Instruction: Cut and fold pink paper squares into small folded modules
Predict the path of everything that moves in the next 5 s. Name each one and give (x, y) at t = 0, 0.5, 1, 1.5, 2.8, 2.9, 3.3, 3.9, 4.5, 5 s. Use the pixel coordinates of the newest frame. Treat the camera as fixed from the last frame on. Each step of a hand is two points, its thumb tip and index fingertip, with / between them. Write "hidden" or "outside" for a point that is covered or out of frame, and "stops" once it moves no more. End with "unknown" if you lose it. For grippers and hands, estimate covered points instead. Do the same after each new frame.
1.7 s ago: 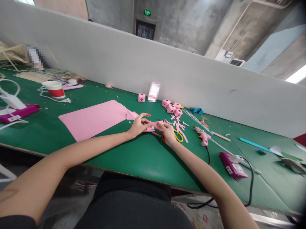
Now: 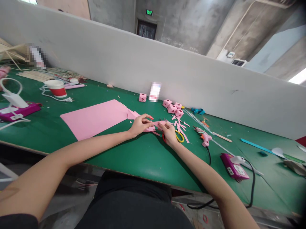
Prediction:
folded pink paper square: (157, 124) (158, 124) (158, 124) (158, 115) (154, 113) stops
left hand: (155, 124)/(152, 119) (155, 123)/(153, 116) (154, 122)/(153, 114) (154, 111)/(152, 106) (152, 109)/(149, 108) (152, 109)/(149, 109) (152, 111)/(148, 110) (152, 110)/(148, 109) (154, 109)/(150, 108) (154, 110)/(151, 109)
right hand: (159, 122)/(160, 126) (160, 122)/(160, 125) (159, 122)/(160, 125) (158, 113)/(160, 120) (154, 110)/(155, 115) stops

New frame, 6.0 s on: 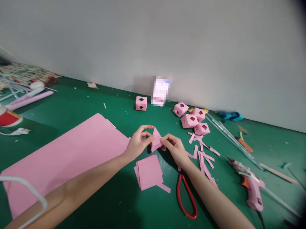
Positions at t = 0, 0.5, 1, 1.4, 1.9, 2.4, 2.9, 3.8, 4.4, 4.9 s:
folded pink paper square: (156, 140) (153, 144) (155, 144) (154, 151) stops
left hand: (156, 136)/(152, 129) (155, 138)/(154, 130) (156, 137)/(153, 130) (159, 145)/(159, 136) (160, 145)/(159, 135) (158, 146)/(158, 134) (159, 146)/(159, 135) (160, 146)/(159, 138) (159, 144)/(159, 138) (158, 143)/(158, 138)
right hand: (160, 138)/(162, 144) (156, 148)/(161, 152) (156, 147)/(159, 151) (159, 143)/(162, 150) (158, 146)/(164, 156) (160, 148)/(171, 156) (159, 147)/(168, 158) (160, 145)/(164, 162) (158, 144)/(161, 164) (158, 144)/(158, 163)

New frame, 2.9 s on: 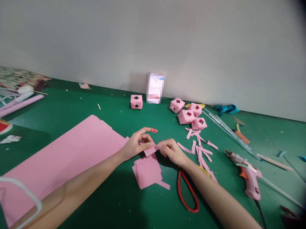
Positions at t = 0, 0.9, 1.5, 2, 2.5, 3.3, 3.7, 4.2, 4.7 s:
folded pink paper square: (151, 150) (152, 149) (150, 149) (151, 149) (151, 149) (150, 143) (151, 146) stops
right hand: (156, 145)/(166, 155) (157, 143)/(162, 160) (155, 142)/(159, 161) (155, 142)/(157, 161) (154, 142)/(154, 160) (154, 141)/(150, 157) (153, 142)/(162, 155) (154, 142)/(161, 152) (155, 141)/(161, 151)

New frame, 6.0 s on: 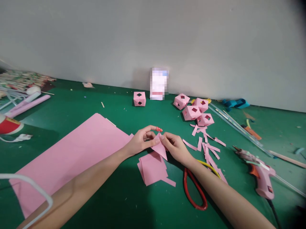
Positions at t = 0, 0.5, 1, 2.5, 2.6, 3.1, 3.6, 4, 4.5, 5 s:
folded pink paper square: (159, 146) (159, 146) (159, 146) (154, 134) (154, 133) (157, 130) (159, 135) (158, 137) (160, 135) (158, 132)
left hand: (161, 141)/(161, 132) (161, 141)/(161, 132) (161, 142)/(161, 131) (160, 137)/(156, 124) (160, 138)/(156, 125) (159, 134)/(156, 124) (158, 137)/(159, 127) (160, 138)/(161, 137) (159, 141)/(158, 148) (159, 137)/(163, 141)
right hand: (160, 135)/(166, 146) (160, 135)/(165, 146) (160, 136)/(166, 147) (160, 136)/(163, 143) (160, 136)/(164, 142) (162, 136)/(162, 135) (162, 137)/(162, 137) (164, 136)/(162, 136) (167, 132)/(167, 134) (161, 139)/(164, 132)

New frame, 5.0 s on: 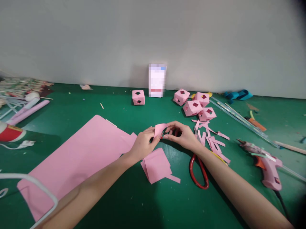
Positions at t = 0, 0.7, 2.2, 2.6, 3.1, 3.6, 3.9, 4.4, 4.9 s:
folded pink paper square: (160, 130) (162, 133) (158, 132) (164, 131) (169, 125) (164, 128) (165, 131) (165, 132) (162, 131)
left hand: (161, 135)/(165, 138) (163, 140)/(166, 144) (156, 136)/(158, 123) (156, 135)/(153, 122) (152, 128)/(149, 120) (158, 132)/(155, 122) (160, 136)/(159, 124) (162, 137)/(160, 127) (161, 136)/(158, 127)
right hand: (163, 137)/(165, 129) (165, 135)/(169, 138) (164, 137)/(165, 140) (167, 136)/(175, 139) (174, 129)/(180, 134) (166, 133)/(170, 136) (164, 137)/(172, 138) (165, 137)/(173, 139) (166, 133)/(167, 134)

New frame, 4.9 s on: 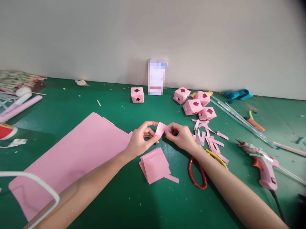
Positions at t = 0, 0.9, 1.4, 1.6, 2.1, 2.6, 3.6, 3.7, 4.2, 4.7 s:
folded pink paper square: (161, 130) (162, 132) (161, 130) (160, 131) (159, 129) (157, 132) (169, 117) (167, 116) (160, 129) (157, 133)
right hand: (165, 132)/(166, 133) (162, 138)/(167, 139) (166, 131)/(167, 133) (167, 128)/(168, 128) (164, 130)/(168, 136) (162, 135)/(167, 139) (174, 120)/(174, 124) (172, 121)/(171, 125) (165, 130)/(166, 135) (163, 133)/(162, 129)

